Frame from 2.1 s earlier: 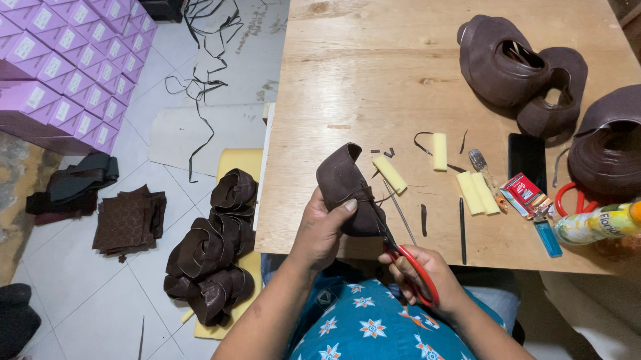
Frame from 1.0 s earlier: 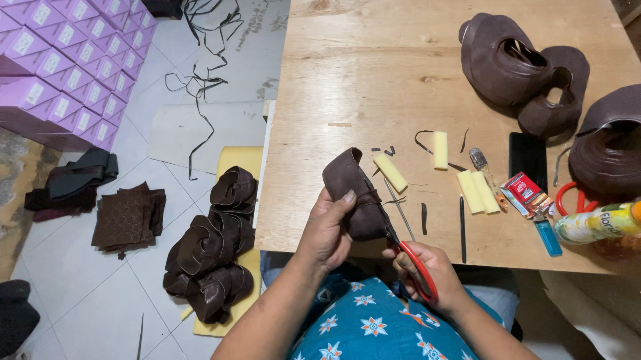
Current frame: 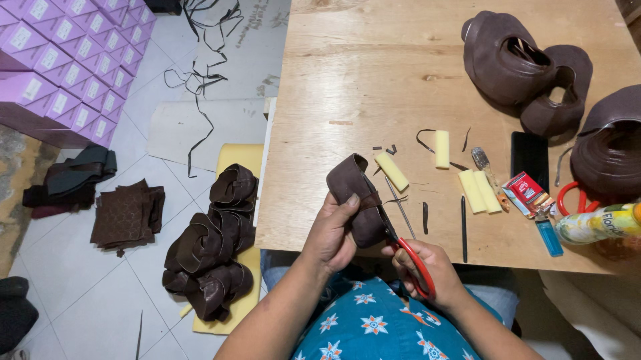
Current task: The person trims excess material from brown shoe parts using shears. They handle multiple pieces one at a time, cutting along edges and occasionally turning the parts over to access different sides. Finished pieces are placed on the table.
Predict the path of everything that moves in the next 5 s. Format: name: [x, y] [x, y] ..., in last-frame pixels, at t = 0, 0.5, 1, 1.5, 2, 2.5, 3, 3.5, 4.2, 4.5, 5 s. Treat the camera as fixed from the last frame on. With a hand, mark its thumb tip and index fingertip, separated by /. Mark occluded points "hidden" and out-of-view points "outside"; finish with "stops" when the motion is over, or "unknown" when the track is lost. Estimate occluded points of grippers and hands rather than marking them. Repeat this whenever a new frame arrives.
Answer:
red-handled shears: [396, 239] [398, 237] [396, 237] [399, 236] [396, 236] [391, 238] [391, 239] [391, 239] [393, 228] [389, 177] [384, 176]
brown leather shoe upper: [358, 198] [363, 203] [363, 207] [364, 206] [342, 187] [340, 189] [341, 190] [342, 191] [344, 184] [344, 139] [341, 141]
left hand: [357, 198]/[359, 179] [363, 203]/[362, 182] [366, 210]/[366, 189] [367, 208]/[366, 186] [359, 201]/[347, 169] [359, 200]/[349, 173] [359, 202]/[349, 175] [361, 202]/[351, 176] [360, 194]/[351, 166] [359, 147]/[348, 121] [356, 147]/[345, 124]
right hand: [401, 251]/[386, 252] [401, 249]/[388, 254] [396, 248]/[393, 262] [398, 247]/[393, 256] [396, 251]/[384, 245] [391, 254]/[382, 250] [391, 255]/[382, 250] [392, 254]/[382, 250] [393, 244]/[384, 238] [389, 192]/[380, 191] [384, 190]/[375, 191]

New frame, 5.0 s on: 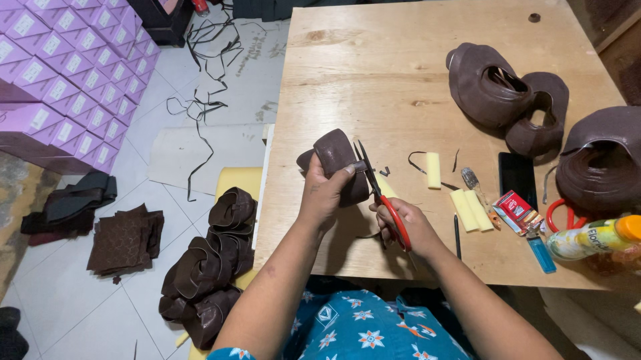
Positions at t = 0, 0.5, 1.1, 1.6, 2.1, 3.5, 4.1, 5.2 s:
red-handled shears: [380, 196] [379, 198] [373, 202] [374, 206] [384, 201] [427, 182] [407, 165] [407, 162]
brown leather shoe upper: [338, 163] [337, 166] [333, 169] [333, 172] [339, 169] [362, 186] [353, 130] [345, 108]
left hand: [351, 168]/[341, 147] [350, 171]/[341, 149] [343, 176]/[335, 154] [344, 181]/[334, 159] [344, 178]/[340, 155] [338, 190]/[339, 180] [325, 171]/[324, 160] [260, 135]/[265, 136]
right hand: [380, 209]/[371, 211] [377, 209]/[370, 215] [373, 215]/[367, 219] [375, 220]/[368, 224] [382, 210]/[373, 216] [392, 201]/[407, 190] [399, 178]/[417, 175] [397, 170]/[415, 167]

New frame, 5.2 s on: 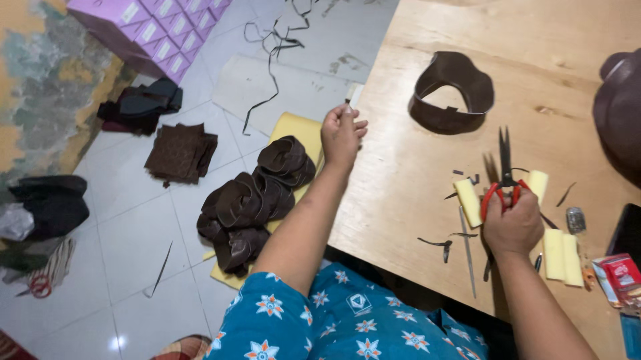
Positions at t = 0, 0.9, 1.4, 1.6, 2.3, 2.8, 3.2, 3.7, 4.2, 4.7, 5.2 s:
red-handled shears: [507, 182] [398, 179] [388, 174] [388, 172] [388, 174] [422, 172] [465, 199] [542, 194] [592, 236] [526, 232] [501, 253]
brown leather shoe upper: hidden hidden hidden hidden [238, 177] [344, 138] [388, 169] [507, 168] [490, 194] [472, 178] [472, 185]
brown leather shoe upper: hidden hidden hidden hidden [235, 182] [325, 152] [369, 178] [387, 173] stops
left hand: [349, 101]/[352, 102] [272, 210]/[260, 206] [265, 198]/[236, 187] [269, 192]/[237, 179] [253, 184]/[241, 188] [364, 184]/[350, 170] [393, 178]/[381, 181] [458, 235]/[477, 227] [465, 204]/[430, 165] [474, 197]/[476, 170] [475, 212]/[483, 174]
right hand: [490, 187]/[515, 190] [393, 196]/[409, 179] [385, 187]/[399, 170] [385, 187]/[398, 169] [386, 188]/[400, 170] [410, 184]/[423, 181] [444, 211]/[456, 209] [507, 200]/[497, 197] [561, 231]/[540, 218] [508, 250]/[505, 233] [494, 273]/[486, 257]

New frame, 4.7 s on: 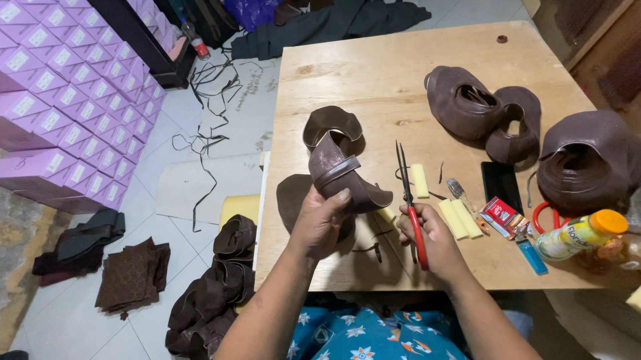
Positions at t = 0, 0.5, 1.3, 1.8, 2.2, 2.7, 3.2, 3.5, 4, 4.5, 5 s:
red-handled shears: [410, 202] [404, 226] [399, 230] [396, 229] [393, 217] [390, 230] [391, 235] [388, 233] [393, 238] stops
brown leather shoe upper: [344, 177] [349, 182] [350, 184] [347, 177] [347, 173] [348, 179] [349, 186] [351, 189] [352, 191] stops
left hand: [348, 189]/[346, 171] [358, 200]/[354, 172] [360, 191]/[351, 167] [359, 192]/[353, 167] [359, 189]/[352, 163] [348, 182]/[343, 163] [350, 190]/[344, 172] [355, 198]/[349, 178] [345, 190]/[347, 173] [348, 193]/[344, 175] [355, 194]/[348, 181]
right hand: [404, 220]/[400, 210] [405, 243]/[397, 235] [403, 238]/[391, 245] [404, 237]/[389, 244] [404, 223]/[388, 237] [399, 237]/[385, 250] [400, 241]/[387, 256] [397, 240]/[382, 254] [399, 248]/[387, 254] [398, 255]/[391, 253] [391, 259]/[394, 251]

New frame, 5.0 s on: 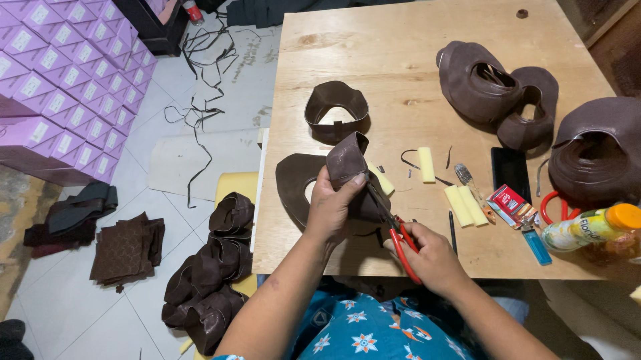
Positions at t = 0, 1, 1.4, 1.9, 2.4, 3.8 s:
red-handled shears: [393, 223] [415, 205] [422, 171] [403, 189] [416, 168] [391, 208]
brown leather shoe upper: [354, 176] [352, 179] [368, 168] [355, 177] [376, 192] [353, 180]
left hand: [361, 177]/[354, 162] [354, 181]/[351, 165] [380, 191]/[382, 177] [367, 185]/[365, 177] [372, 194]/[376, 181] [357, 178]/[355, 166]
right hand: [394, 245]/[397, 236] [408, 224]/[402, 220] [398, 191]/[413, 171] [387, 208]/[393, 186] [399, 195]/[399, 180] [393, 220]/[389, 228]

